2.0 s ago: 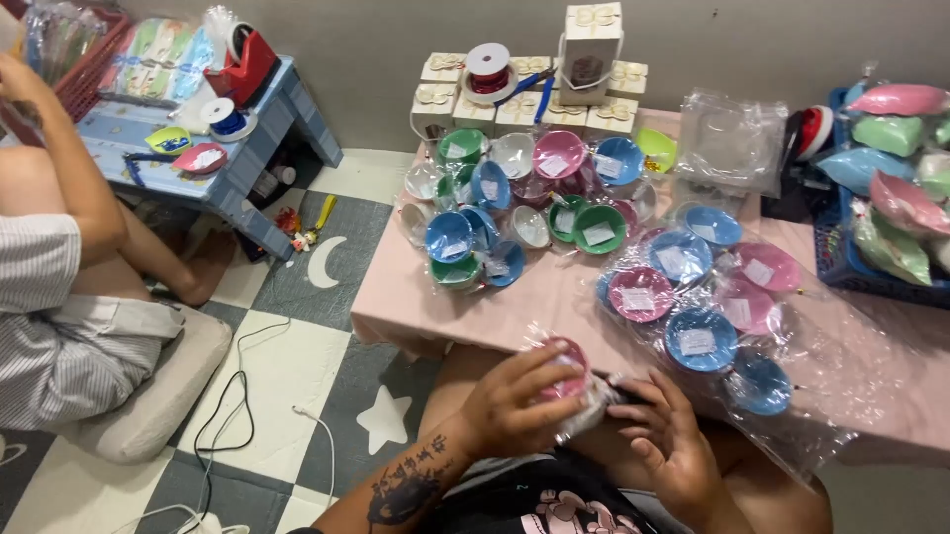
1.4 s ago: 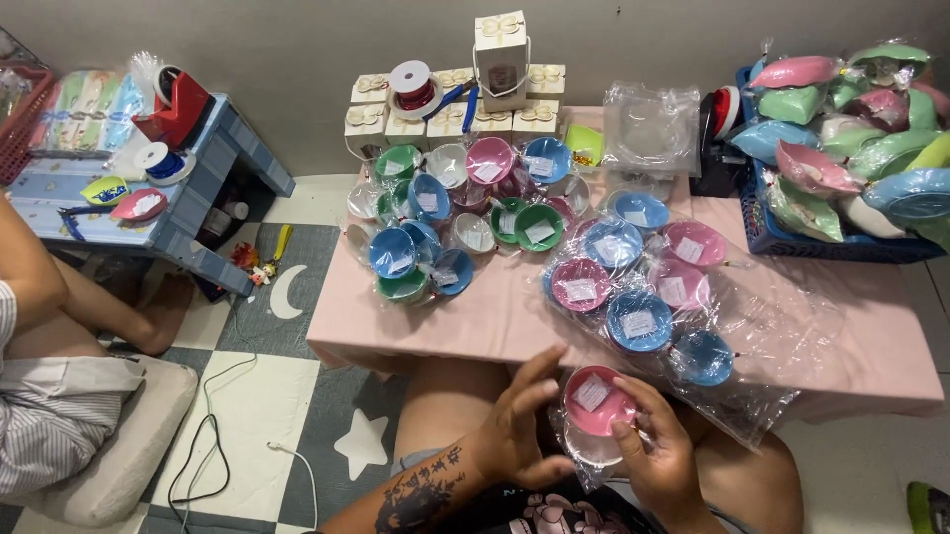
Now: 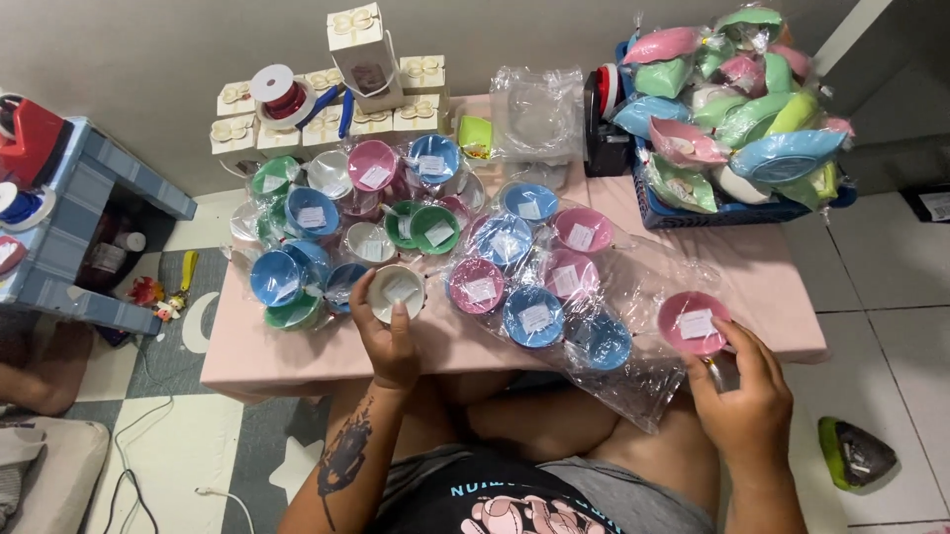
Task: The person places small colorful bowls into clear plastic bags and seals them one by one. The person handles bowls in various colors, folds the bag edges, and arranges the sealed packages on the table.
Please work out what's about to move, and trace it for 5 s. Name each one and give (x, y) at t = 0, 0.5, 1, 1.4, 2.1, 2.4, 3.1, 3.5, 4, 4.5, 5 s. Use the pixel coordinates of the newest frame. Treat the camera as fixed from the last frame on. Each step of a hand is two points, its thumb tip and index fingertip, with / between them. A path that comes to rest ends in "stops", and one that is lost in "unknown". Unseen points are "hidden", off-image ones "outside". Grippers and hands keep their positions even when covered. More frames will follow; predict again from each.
wrapped pink bowl: (693, 323) (632, 301) stops
wrapped white bowl: (396, 292) (408, 293) (410, 292) (474, 352) (743, 366) (689, 318) (681, 283) (674, 277) (675, 283) (655, 277) (648, 277)
left hand: (395, 305)/(371, 274) (409, 306)/(387, 273) (411, 305)/(395, 272) (474, 360)/(441, 306) (562, 378)/(571, 332) (624, 287)/(635, 233) (641, 282)/(640, 230) (637, 281)/(640, 228) (630, 309)/(642, 230) (626, 308)/(639, 238) (628, 310)/(640, 244)
right hand: (693, 356)/(721, 322) (639, 340)/(657, 290) (625, 326)/(633, 293) (733, 358)/(715, 353) (765, 402)/(763, 385) (702, 347)/(704, 333) (704, 314)/(688, 309) (681, 306)/(680, 307) (678, 318)/(675, 316) (675, 305)/(669, 303) (661, 305)/(660, 294)

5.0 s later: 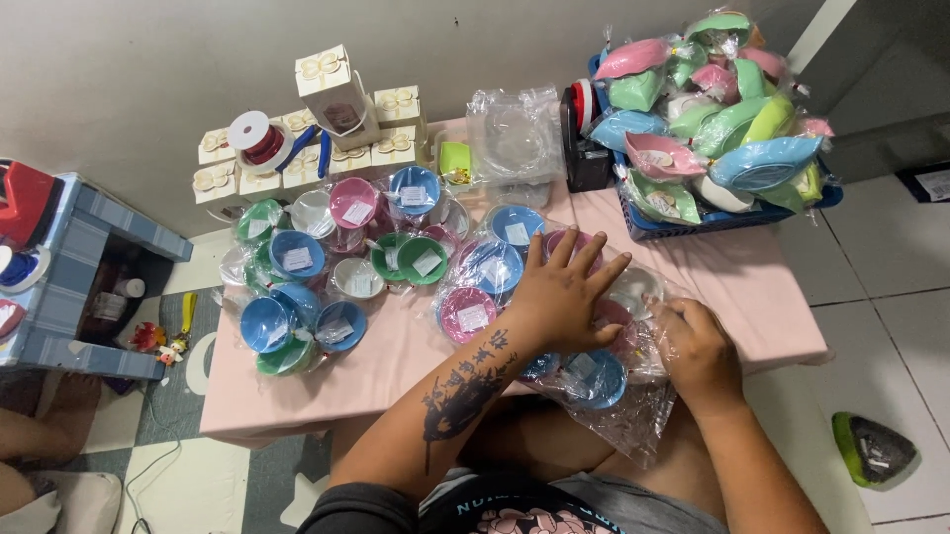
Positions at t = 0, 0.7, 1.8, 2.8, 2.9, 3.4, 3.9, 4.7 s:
right hand: (655, 317)/(653, 306) (659, 321)/(656, 302) (629, 372)/(631, 355) (619, 374)/(625, 332) (619, 372)/(626, 336) (627, 351)/(618, 324) (641, 311)/(636, 294) (650, 331)/(646, 304)

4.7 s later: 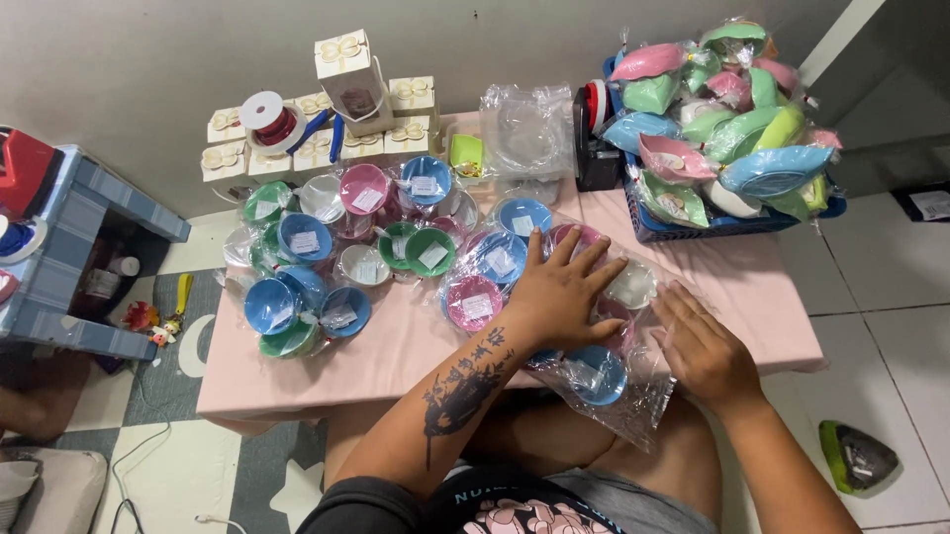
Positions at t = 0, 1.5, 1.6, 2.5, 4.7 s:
wrapped blue bowl: (270, 306) (270, 306) (270, 306) (296, 322) (743, 446)
wrapped green bowl: (287, 337) (287, 337) (287, 337) (292, 352) (414, 345)
left hand: (625, 322)/(624, 263) (326, 389)/(308, 363) (296, 383)/(269, 357) (313, 352)/(281, 331) (437, 363)/(426, 356)
right hand: (652, 331)/(650, 305) (625, 488)/(622, 499) (578, 503)/(584, 509) (533, 478)/(546, 488) (750, 472)/(763, 432)

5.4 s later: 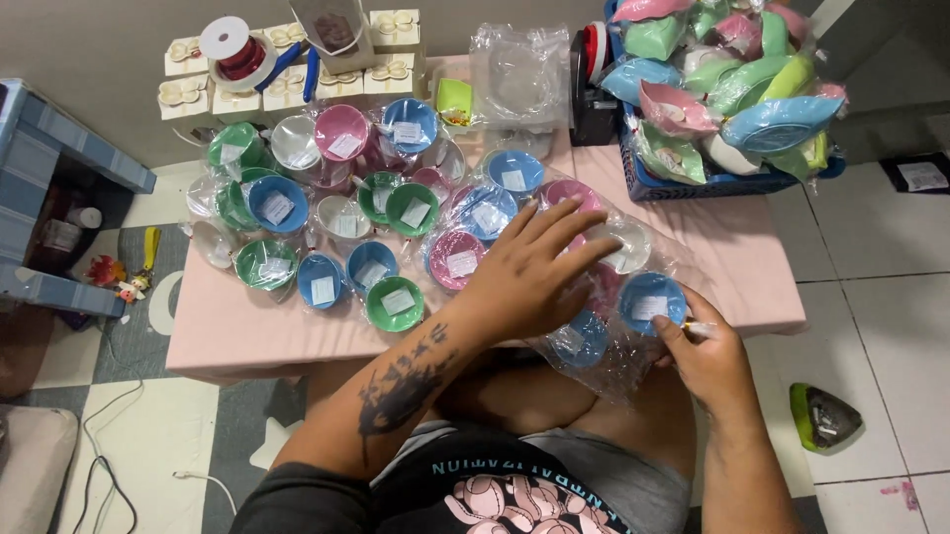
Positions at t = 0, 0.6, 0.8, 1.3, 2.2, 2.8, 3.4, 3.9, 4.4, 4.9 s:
wrapped blue bowl: (652, 303) (621, 274) (613, 272) (622, 261) (626, 239) (621, 240) (622, 248) stops
wrapped green bowl: (393, 304) (393, 304) (393, 304) (393, 304) (393, 304) (393, 304) (393, 304) (394, 302) (394, 307) (538, 386)
left hand: (585, 284)/(614, 246) (591, 248)/(604, 208) (593, 248)/(603, 209) (592, 247)/(604, 210) (594, 247)/(607, 213) (598, 255)/(628, 228) (609, 258)/(619, 235) (429, 333)/(421, 313) (382, 331)/(393, 339) (533, 444)/(531, 438)
right hand: (658, 314)/(670, 283) (628, 311)/(658, 254) (628, 304)/(651, 262) (630, 294)/(638, 262) (618, 277)/(622, 248) (618, 279)/(651, 238) (698, 320)/(709, 305) (703, 406)/(690, 373) (557, 408)/(561, 398) (526, 446)/(546, 404)

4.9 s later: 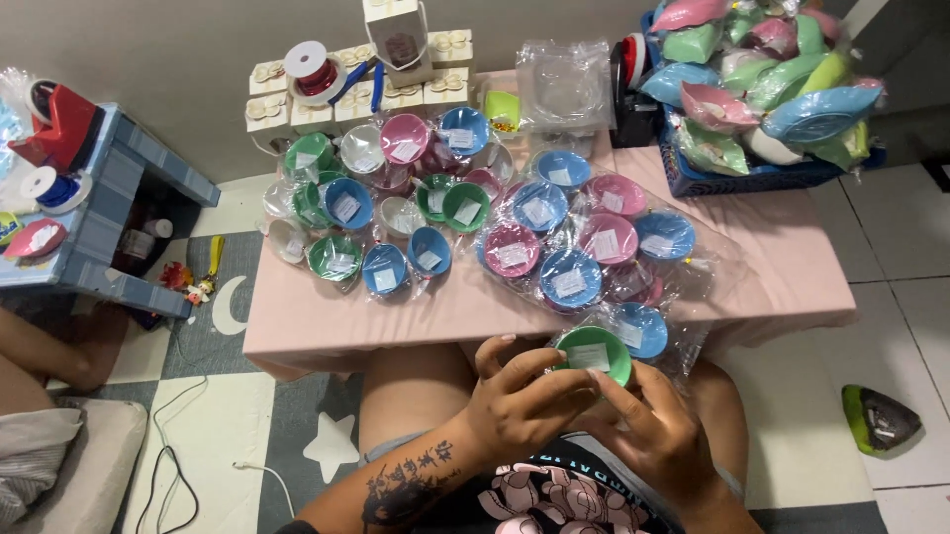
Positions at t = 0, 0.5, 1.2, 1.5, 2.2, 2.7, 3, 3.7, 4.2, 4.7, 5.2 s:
wrapped green bowl: (592, 357) (781, 322) (735, 294) (689, 310) (649, 277) stops
left hand: (594, 404)/(591, 400) (621, 305)/(639, 274) (629, 287)/(643, 244) (631, 286)/(643, 242) (633, 289)/(649, 252) (627, 286)/(648, 260) (628, 286)/(650, 254) (589, 312)/(603, 283) (425, 267)/(434, 279) (422, 258)/(430, 259) (444, 275)/(442, 265)
right hand: (580, 418)/(600, 375) (783, 353)/(785, 339) (744, 327)/(741, 307) (704, 343)/(698, 322) (664, 301)/(660, 284) (699, 333)/(714, 300) (670, 367)/(666, 346) (637, 359)/(640, 345) (690, 359)/(680, 352) (686, 369)/(678, 361) (699, 367)/(687, 363)

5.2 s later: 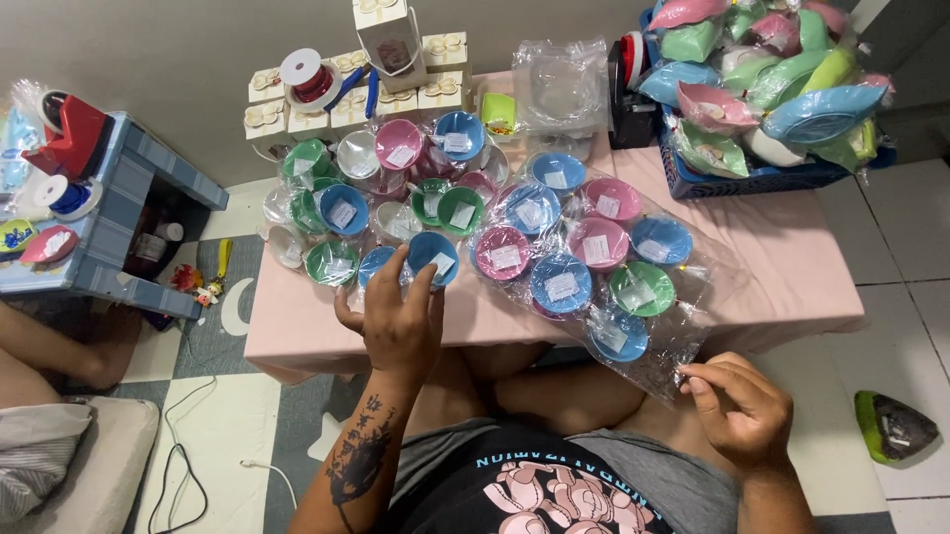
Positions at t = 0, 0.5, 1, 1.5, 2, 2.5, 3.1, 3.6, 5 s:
wrapped blue bowl: (432, 258) (639, 337) (725, 342) (751, 355) (675, 348) (658, 334) (626, 327) stops
wrapped blue bowl: (378, 268) (378, 268) (378, 268) (378, 268) (378, 268) (378, 268) (378, 268) (378, 268) (663, 381)
left hand: (436, 280)/(433, 270) (639, 376)/(624, 357) (680, 408)/(700, 382) (627, 373)/(624, 314) (623, 366)/(625, 309) (623, 361)/(622, 311) (633, 360)/(634, 309) (611, 348)/(613, 311) (643, 419)/(633, 406)
right hand: (693, 375)/(681, 371) (658, 410)/(683, 360) (726, 364)/(764, 341) (777, 367)/(780, 332) (691, 355)/(681, 344) (666, 368)/(666, 329) (630, 360)/(642, 329) (691, 373)/(690, 334) (705, 408)/(691, 341)

